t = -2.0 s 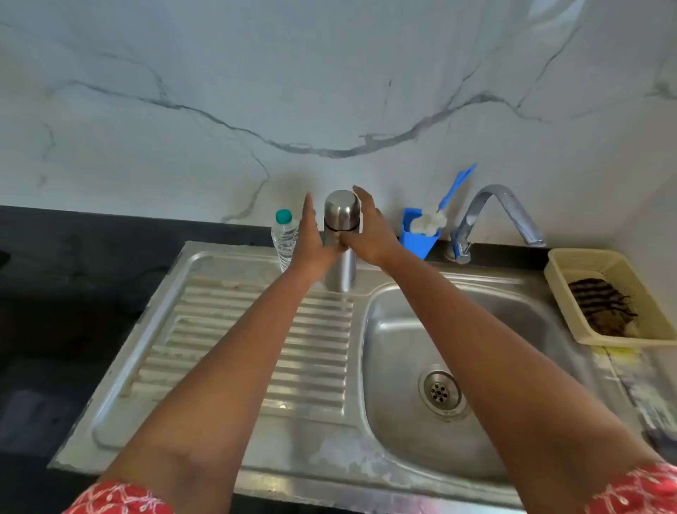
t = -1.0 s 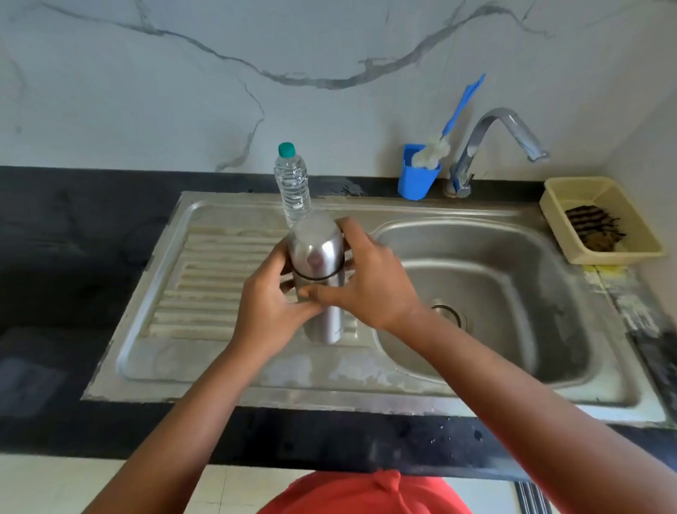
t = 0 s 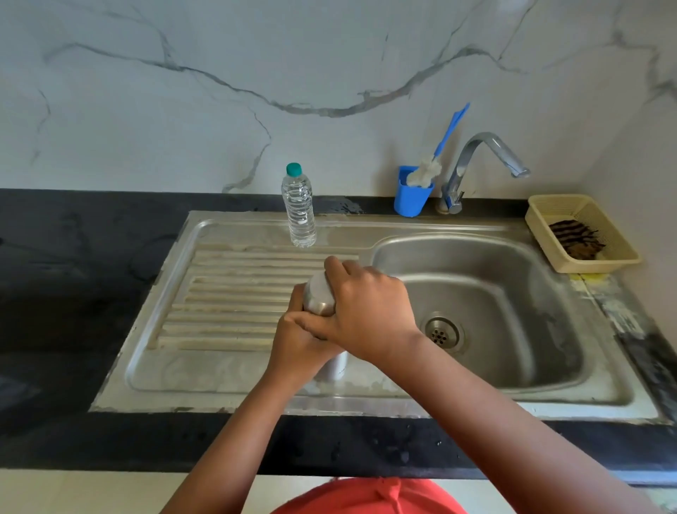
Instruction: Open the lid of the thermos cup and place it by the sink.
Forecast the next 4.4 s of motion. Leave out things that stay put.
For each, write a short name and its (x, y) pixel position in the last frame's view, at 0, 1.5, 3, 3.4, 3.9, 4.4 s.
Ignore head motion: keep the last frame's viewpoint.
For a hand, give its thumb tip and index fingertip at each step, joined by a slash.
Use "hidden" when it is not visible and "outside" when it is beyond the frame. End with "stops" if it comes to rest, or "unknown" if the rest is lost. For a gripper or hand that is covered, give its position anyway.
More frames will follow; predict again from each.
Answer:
stainless steel thermos body: (332, 358) (334, 353) (335, 338) (334, 342) (334, 363) (334, 356)
steel thermos cup lid: (320, 295) (326, 304) (352, 269) hidden hidden hidden
left hand: (357, 332)/(329, 297) (357, 340)/(341, 299) (357, 341)/(338, 294) (356, 339)/(336, 290) (360, 334)/(339, 296) (352, 345)/(341, 300)
right hand: (288, 319)/(335, 288) (324, 307)/(315, 279) (347, 282)/(350, 260) (343, 318)/(340, 293) (297, 309)/(330, 280) (312, 320)/(326, 290)

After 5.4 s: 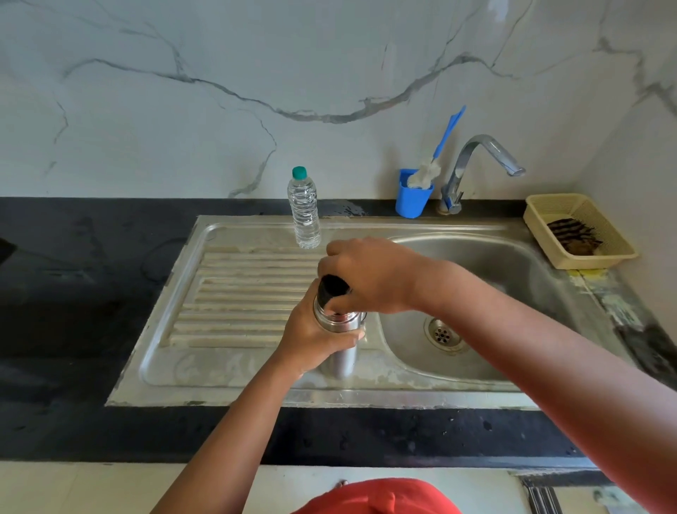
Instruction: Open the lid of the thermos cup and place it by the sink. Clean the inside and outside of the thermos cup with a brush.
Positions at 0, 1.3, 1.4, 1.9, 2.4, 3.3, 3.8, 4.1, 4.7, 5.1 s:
stainless steel thermos body: (340, 344) (341, 325) (341, 324) (340, 324) (339, 325) (415, 286) (506, 309) (519, 318) (494, 322) (467, 328)
black thermos stopper: (334, 289) (343, 245) (343, 260) (335, 273) stops
left hand: (360, 336)/(346, 293) (361, 338)/(343, 291) (362, 336)/(344, 289) (359, 335)/(342, 287) (360, 334)/(340, 288) (439, 303)/(403, 270) (521, 317)/(506, 311) (531, 319)/(516, 319) (499, 301)/(478, 303) (483, 305)/(458, 296)
right hand: (328, 299)/(327, 279) (339, 260)/(334, 235) (346, 271)/(333, 249) (344, 280)/(326, 260) (376, 308)/(347, 276) (409, 319)/(418, 281) (509, 339)/(513, 295) (523, 349)/(525, 305) (484, 327)/(499, 319) (452, 323)/(461, 325)

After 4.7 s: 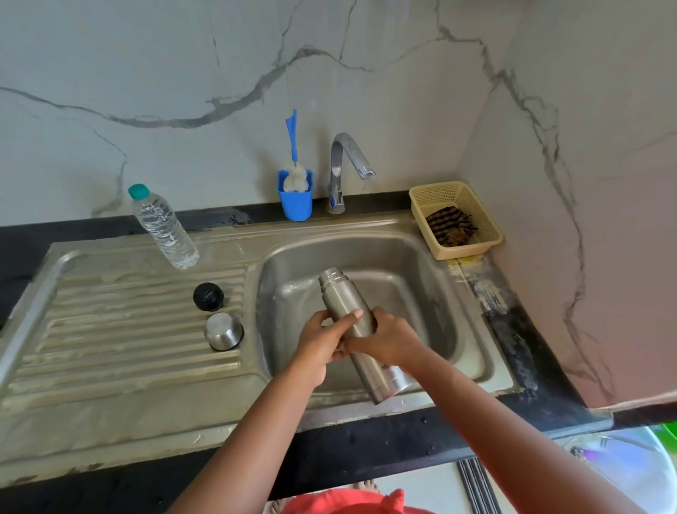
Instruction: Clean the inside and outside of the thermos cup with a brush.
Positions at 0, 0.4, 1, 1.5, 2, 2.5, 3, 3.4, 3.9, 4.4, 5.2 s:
stainless steel thermos body: (358, 333) (330, 343) (295, 356) (282, 353) (282, 352) (298, 342) (311, 336) (322, 340) (325, 345) (317, 313) (296, 300)
left hand: (358, 312)/(346, 312) (341, 318)/(324, 309) (321, 340)/(301, 311) (304, 323)/(294, 314) (302, 320)/(297, 315) (300, 297)/(299, 312) (303, 304)/(310, 308) (313, 310)/(319, 314) (314, 317)/(319, 324) (311, 295)/(296, 285) (293, 308)/(273, 286)
right hand: (342, 342)/(365, 327) (311, 342)/(329, 339) (281, 351)/(295, 354) (271, 339)/(283, 349) (271, 335)/(282, 349) (294, 313)/(295, 336) (314, 305)/(309, 330) (327, 307)/(318, 336) (326, 314)/(320, 343) (321, 345)/(328, 297) (314, 153)/(320, 159)

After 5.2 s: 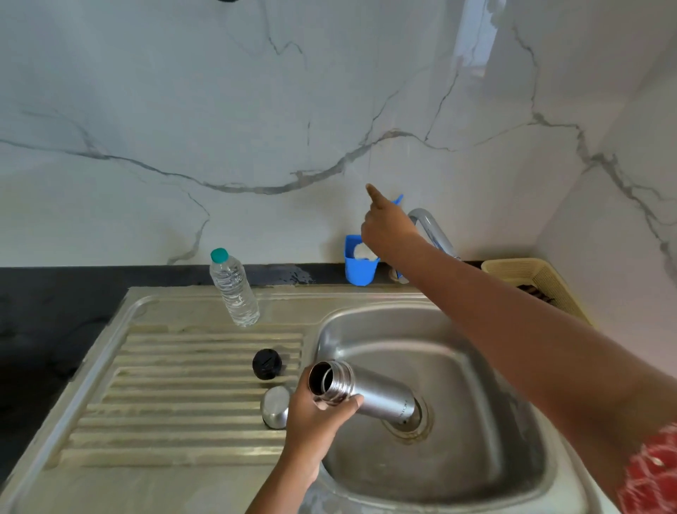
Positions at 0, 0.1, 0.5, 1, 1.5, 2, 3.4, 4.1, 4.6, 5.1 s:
stainless steel thermos body: (366, 392) (366, 390) (368, 383) (375, 390) (375, 402) (372, 405) (365, 321) (337, 334) (343, 318) (342, 307)
blue and white bottle brush: (369, 246) (368, 246) (387, 222) (404, 271) (405, 285) (407, 268) (493, 310) (493, 355) (453, 348) (441, 344)
left hand: (362, 402)/(342, 372) (362, 398)/(341, 368) (365, 392)/(344, 363) (368, 397)/(346, 370) (365, 410)/(344, 382) (364, 412)/(341, 383) (390, 330)/(373, 289) (372, 375)/(381, 323) (374, 367)/(390, 318) (371, 355)/(402, 314)
right hand: (392, 231)/(397, 235) (392, 239)/(396, 242) (412, 208)/(409, 211) (433, 294)/(424, 276) (429, 316)/(422, 286) (433, 297)/(423, 277) (550, 342)/(560, 353) (536, 359)/(539, 371) (518, 378)/(497, 371) (485, 363)/(469, 363)

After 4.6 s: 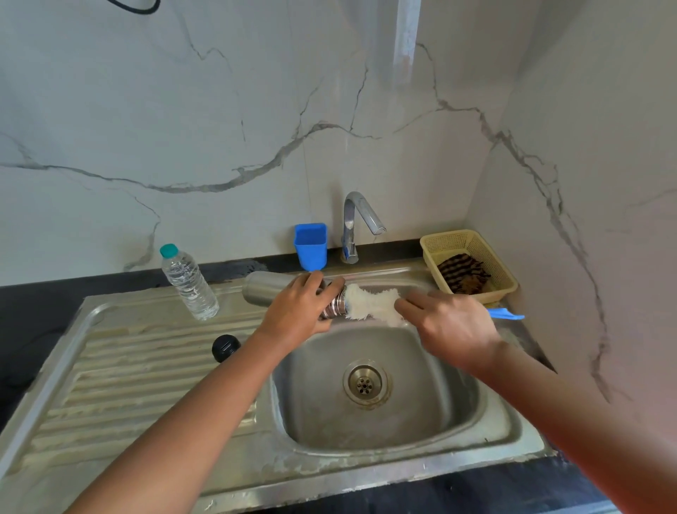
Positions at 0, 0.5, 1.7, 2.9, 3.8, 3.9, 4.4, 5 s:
stainless steel thermos body: (288, 293) (284, 282) (305, 342) (288, 345) (287, 354) (287, 353) (275, 349) (260, 342)
blue and white bottle brush: (383, 305) (373, 304) (385, 336) (375, 340) (373, 346) (372, 346) (371, 339) (372, 333)
left hand: (320, 334)/(330, 288) (316, 322)/(338, 282) (318, 372)/(339, 320) (300, 371)/(323, 321) (302, 379)/(323, 328) (303, 375)/(324, 324) (288, 375)/(310, 322) (274, 367)/(295, 317)
right hand: (432, 319)/(415, 316) (406, 312)/(394, 314) (382, 336)/(385, 337) (396, 337)/(402, 336) (392, 340)/(403, 341) (391, 339)/(399, 339) (398, 331)/(410, 335) (406, 325)/(416, 334)

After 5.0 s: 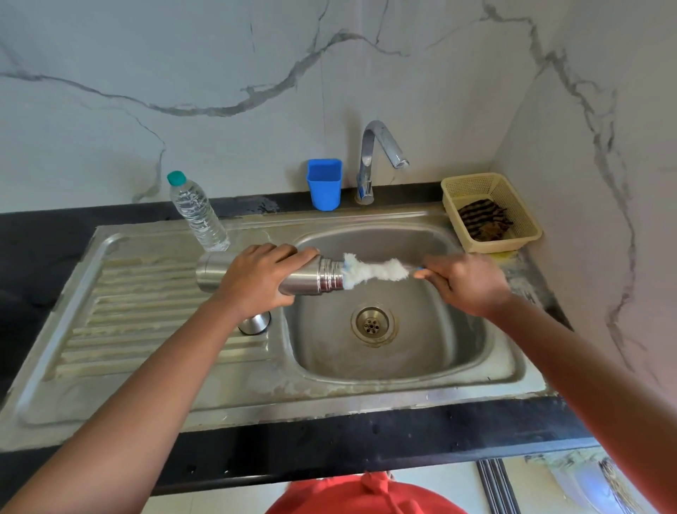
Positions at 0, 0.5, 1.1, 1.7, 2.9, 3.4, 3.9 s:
stainless steel thermos body: (272, 273) (274, 284) (268, 288) (266, 282) (251, 268) (310, 268) (319, 264)
blue and white bottle brush: (386, 270) (390, 280) (390, 288) (397, 284) (435, 277) (411, 302) (368, 177)
left hand: (285, 299)/(308, 251) (287, 311)/(311, 262) (278, 315)/(306, 269) (279, 305)/(301, 260) (269, 294)/(284, 241) (340, 275)/(308, 232) (330, 255)/(284, 234)
right hand: (423, 263)/(431, 274) (421, 274)/(430, 284) (419, 288)/(426, 292) (429, 279)/(431, 295) (487, 273)/(499, 284) (450, 320)/(443, 314) (392, 203)/(386, 188)

